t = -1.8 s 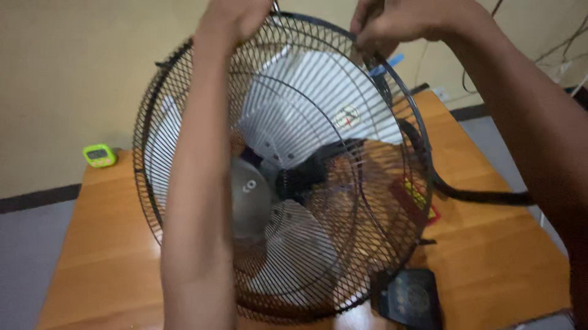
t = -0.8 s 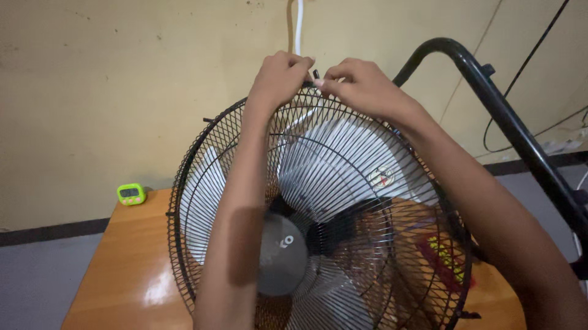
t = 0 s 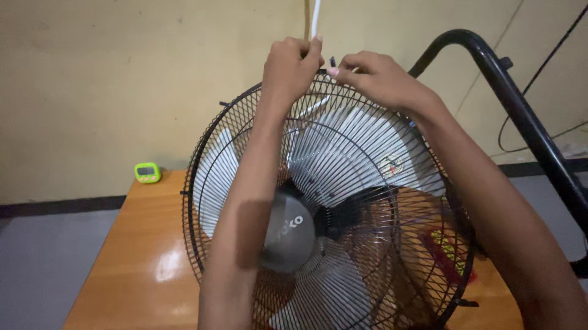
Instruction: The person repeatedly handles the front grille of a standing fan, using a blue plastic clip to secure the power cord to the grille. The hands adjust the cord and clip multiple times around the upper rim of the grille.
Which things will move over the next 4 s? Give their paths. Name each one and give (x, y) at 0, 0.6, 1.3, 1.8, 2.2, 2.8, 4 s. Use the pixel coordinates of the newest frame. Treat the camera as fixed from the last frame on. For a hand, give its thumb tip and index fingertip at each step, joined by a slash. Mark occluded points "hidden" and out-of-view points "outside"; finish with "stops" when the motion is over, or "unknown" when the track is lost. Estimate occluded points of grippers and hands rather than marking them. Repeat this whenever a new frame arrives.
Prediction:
left hand: (318, 39)/(316, 59) (180, 167)/(184, 179) (180, 169)/(182, 168) (184, 166)/(182, 163) (249, 127)/(242, 117) (329, 57)/(316, 71) (344, 57)/(325, 66)
right hand: (332, 73)/(341, 79) (324, 74)/(337, 80) (337, 82)/(349, 78) (342, 86)/(351, 81) (359, 73)/(361, 71) (358, 68)/(356, 70) (356, 66)/(352, 54)

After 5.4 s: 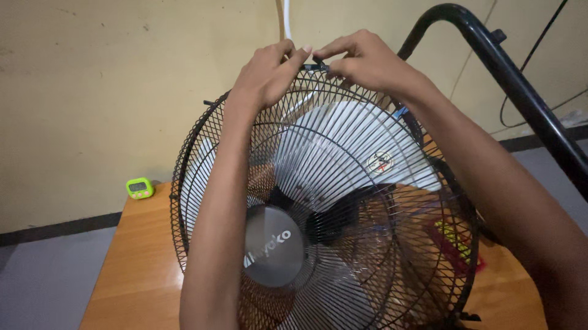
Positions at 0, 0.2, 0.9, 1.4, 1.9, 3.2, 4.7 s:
black wire fan grille: (303, 225) (303, 225) (299, 223) (322, 209) (350, 194) (331, 205) (314, 204)
left hand: (305, 49)/(291, 67) (305, 50)/(291, 67) (302, 47)/(289, 63) (357, 34)/(338, 42) (457, 109)/(440, 105) (377, 62)/(356, 67) (381, 56)/(358, 65)
right hand: (333, 68)/(319, 53) (331, 71)/(313, 59) (335, 63)/(315, 60) (455, 132)/(432, 111) (457, 152)/(439, 123) (483, 46)/(405, 92) (424, 60)/(403, 88)

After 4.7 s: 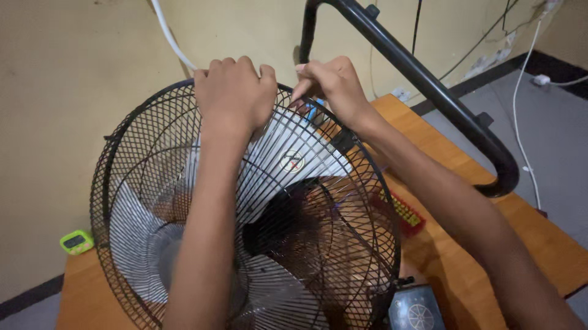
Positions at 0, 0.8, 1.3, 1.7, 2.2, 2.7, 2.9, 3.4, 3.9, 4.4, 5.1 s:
black wire fan grille: (239, 234) (241, 246) (250, 243) (243, 246) (239, 243) (238, 245) (238, 242) (227, 239) stops
left hand: (263, 68)/(249, 79) (88, 139)/(91, 148) (82, 158)/(97, 166) (75, 235)/(98, 221) (73, 239)/(92, 223) (70, 236)/(87, 231) (70, 236)/(79, 231) (69, 279)/(82, 273) (84, 281)/(90, 278) (92, 297)/(99, 281) (38, 251)/(89, 234)
right hand: (304, 65)/(295, 94) (217, 62)/(231, 70) (90, 154)/(116, 143) (112, 159)/(110, 154) (65, 163)/(97, 154) (85, 179)/(110, 170) (87, 180)/(110, 171) (81, 176)/(101, 161) (74, 178)/(93, 162) (69, 179)/(97, 165) (66, 180)/(90, 167)

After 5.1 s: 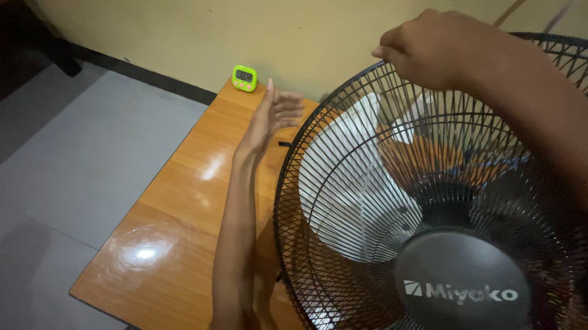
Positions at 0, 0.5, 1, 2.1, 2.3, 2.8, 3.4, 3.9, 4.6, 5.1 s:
black wire fan grille: (459, 237) (457, 236) (459, 240) (468, 230) (464, 234) (453, 241) (454, 239) (455, 232) (453, 231) (469, 249)
left hand: (273, 87)/(299, 104) (294, 89)/(334, 95) (315, 101)/(330, 111) (348, 113)/(322, 98) (345, 114)/(321, 100) (339, 116)/(315, 106) (342, 113)/(317, 103) (340, 113)/(322, 100) (344, 110)/(326, 100) (344, 111)/(329, 97)
right hand: (382, 50)/(393, 53) (380, 52)/(392, 56) (376, 53)/(389, 53) (372, 62)/(390, 72) (360, 70)/(377, 70) (352, 79)/(367, 77) (352, 78)/(367, 65) (342, 85)/(375, 87) (364, 59)/(378, 60) (491, 44)/(505, 42)

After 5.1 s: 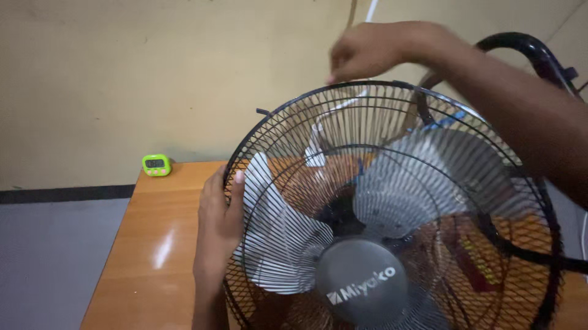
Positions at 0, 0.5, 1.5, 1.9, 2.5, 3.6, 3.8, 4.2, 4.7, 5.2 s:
black wire fan grille: (377, 243) (365, 247) (367, 249) (368, 247) (373, 248) (364, 250) (363, 248) (363, 246) (364, 247) (420, 254)
left hand: (239, 175)/(227, 164) (357, 109)/(336, 104) (373, 58)/(350, 79) (376, 58)/(351, 79) (373, 63)/(350, 78) (372, 71)/(352, 85) (371, 71)/(349, 84) (369, 68)/(353, 83) (366, 67)/(347, 82) (459, 68)/(433, 67)
right hand: (328, 85)/(341, 77) (368, 68)/(372, 80) (376, 62)/(381, 79) (375, 79)/(405, 92) (387, 71)/(409, 77) (400, 75)/(417, 75) (400, 75)/(415, 74) (401, 71)/(415, 70) (400, 66)/(417, 69) (565, 146)/(532, 140)

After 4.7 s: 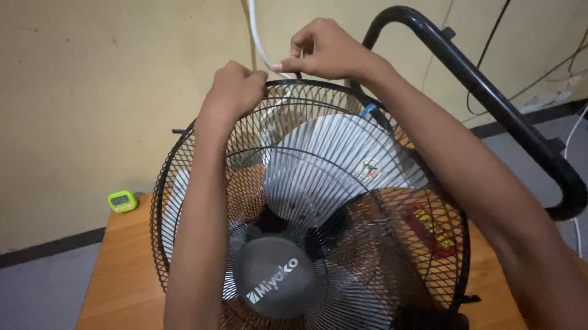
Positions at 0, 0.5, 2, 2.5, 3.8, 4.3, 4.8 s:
black wire fan grille: (296, 238) (318, 235) (331, 223) (325, 221) (329, 219) (324, 220) (320, 219)
left hand: (258, 75)/(251, 92) (319, 63)/(304, 65) (428, 97)/(404, 102) (423, 99)/(404, 104) (430, 97)/(409, 104) (424, 91)/(406, 100) (437, 89)/(406, 99)
right hand: (281, 69)/(303, 68) (421, 112)/(403, 112) (427, 106)/(430, 126) (418, 113)/(433, 136) (468, 116)/(459, 137) (466, 110)/(465, 140) (467, 144)/(458, 138)

